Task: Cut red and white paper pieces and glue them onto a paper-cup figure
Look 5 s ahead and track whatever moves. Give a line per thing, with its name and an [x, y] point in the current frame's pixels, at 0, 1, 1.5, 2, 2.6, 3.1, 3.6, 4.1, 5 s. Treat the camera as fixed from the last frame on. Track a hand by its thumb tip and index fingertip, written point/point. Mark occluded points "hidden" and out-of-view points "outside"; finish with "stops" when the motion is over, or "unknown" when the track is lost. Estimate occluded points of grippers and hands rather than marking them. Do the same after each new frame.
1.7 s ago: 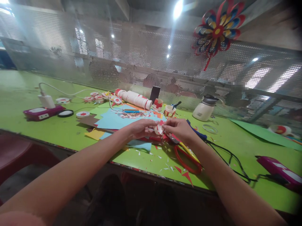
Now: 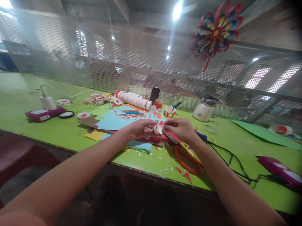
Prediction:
left hand: [159, 122]/[160, 127] [158, 123]/[160, 124] [156, 120]/[157, 121] [156, 119]/[157, 121] [160, 123]/[162, 125] [161, 125]/[162, 128] stops
right hand: [165, 127]/[163, 126] [163, 129]/[163, 128] [163, 128]/[162, 127] [166, 128]/[163, 128] [164, 128]/[168, 131] [163, 129]/[167, 133] stops

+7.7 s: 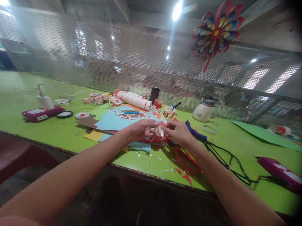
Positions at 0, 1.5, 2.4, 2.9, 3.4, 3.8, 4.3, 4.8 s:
small red and white paper-cup piece: [160, 130] [160, 126] [154, 119] [153, 121] [154, 121] [154, 123] [155, 125] [155, 125]
blue hot glue gun: [194, 132] [194, 132] [194, 132] [189, 127] [218, 103] [182, 120] [180, 126] [178, 127]
left hand: [160, 124]/[163, 127] [157, 121]/[160, 122] [150, 114]/[153, 117] [151, 114]/[153, 117] [151, 113]/[154, 118] [153, 114]/[155, 121] [156, 117]/[156, 123] [156, 117]/[157, 124]
right hand: [164, 129]/[165, 132] [166, 124]/[166, 126] [196, 127]/[196, 127] [192, 135]/[192, 131] [205, 109]/[200, 111] [174, 127]/[176, 133] [173, 132]/[177, 138] [173, 132]/[175, 137]

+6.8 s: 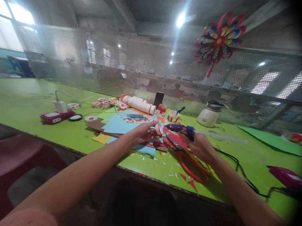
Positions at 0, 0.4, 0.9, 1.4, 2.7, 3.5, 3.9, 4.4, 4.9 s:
small red and white paper-cup piece: [159, 129] [159, 128] [160, 126] [161, 132] [160, 135] [160, 136] [160, 135] [162, 134] [161, 138]
blue hot glue gun: [184, 130] [195, 125] [197, 135] [194, 131] stops
left hand: [159, 122]/[160, 128] [158, 120]/[160, 125] [157, 120]/[162, 123] [160, 125]/[164, 130] [161, 128]/[165, 134] [162, 129]/[164, 134] [161, 128]/[165, 134] [161, 127]/[165, 132] [163, 131]/[168, 139]
right hand: [181, 135]/[184, 141] [190, 128]/[191, 132] [202, 140]/[200, 136] [166, 134]/[164, 135] [164, 138]/[163, 140] [165, 140]/[164, 142] [166, 138]/[167, 141] [169, 134]/[168, 137] [167, 142]/[170, 145]

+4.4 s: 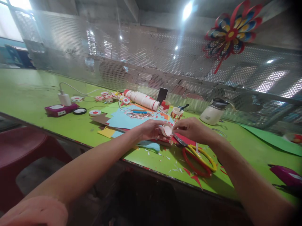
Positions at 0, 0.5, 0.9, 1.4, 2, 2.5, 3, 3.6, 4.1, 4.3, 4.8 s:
left hand: [167, 123]/[171, 128] [168, 127]/[174, 135] [168, 127]/[174, 135] [166, 124]/[172, 130] [167, 124]/[172, 130] [165, 122]/[170, 126] [166, 123]/[171, 127] [168, 124]/[172, 128] stops
right hand: [175, 131]/[173, 133] [173, 138]/[175, 141] [171, 139]/[172, 142] [177, 129]/[179, 131] [179, 130]/[180, 130] [178, 132]/[176, 129] [180, 125]/[180, 126] [175, 129]/[176, 130] [174, 128]/[176, 132] stops

